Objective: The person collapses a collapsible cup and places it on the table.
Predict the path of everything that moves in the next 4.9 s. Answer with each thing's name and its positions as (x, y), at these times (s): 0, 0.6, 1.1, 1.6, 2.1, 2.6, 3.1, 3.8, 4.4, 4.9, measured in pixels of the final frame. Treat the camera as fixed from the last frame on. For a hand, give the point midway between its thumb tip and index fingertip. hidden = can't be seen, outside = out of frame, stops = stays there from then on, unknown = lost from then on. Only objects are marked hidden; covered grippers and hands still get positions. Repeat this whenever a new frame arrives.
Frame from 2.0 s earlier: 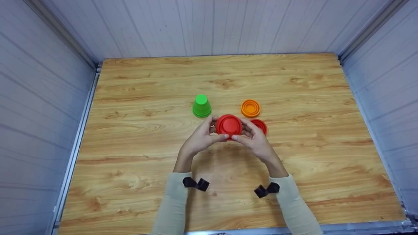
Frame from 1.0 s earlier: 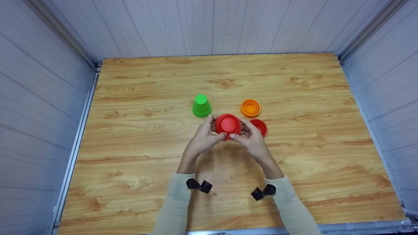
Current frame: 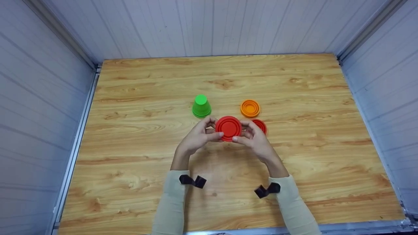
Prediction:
red collapsible cup: (229, 129) (229, 127) (228, 126) (227, 126) (229, 125) (231, 122) (230, 115) (230, 111) stops
left hand: (220, 128) (217, 124) (215, 122) (215, 120) (218, 122) (222, 121) (220, 114) (219, 112) stops
right hand: (232, 129) (236, 127) (235, 126) (235, 124) (236, 124) (238, 120) (236, 113) (236, 109) stops

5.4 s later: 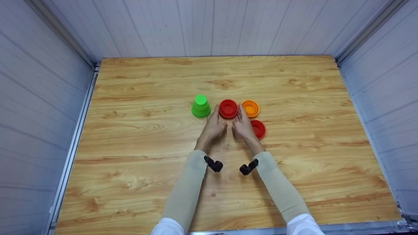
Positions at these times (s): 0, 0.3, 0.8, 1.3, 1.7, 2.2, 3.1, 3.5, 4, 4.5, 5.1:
green collapsible cup: (201, 106) (201, 106) (201, 106) (201, 106) (201, 106) (201, 106) (201, 106) (204, 111) (219, 117) (221, 123) (221, 132)
left hand: (219, 113) (220, 113) (220, 113) (216, 116) (206, 120) (195, 113) (198, 102) (201, 106) (214, 111) (210, 115) (213, 120)
right hand: (235, 111) (235, 111) (234, 111) (234, 111) (234, 111) (236, 111) (239, 110) (237, 110) (228, 114) (228, 116) (224, 124)

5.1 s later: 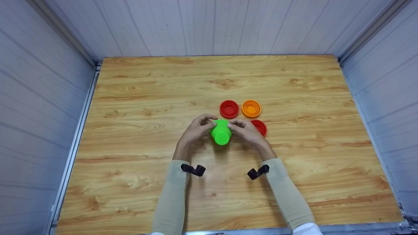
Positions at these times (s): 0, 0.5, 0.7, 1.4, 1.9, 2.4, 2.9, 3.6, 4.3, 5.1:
green collapsible cup: (221, 132) (222, 133) (222, 131) (222, 129) (221, 127) (224, 126) stops

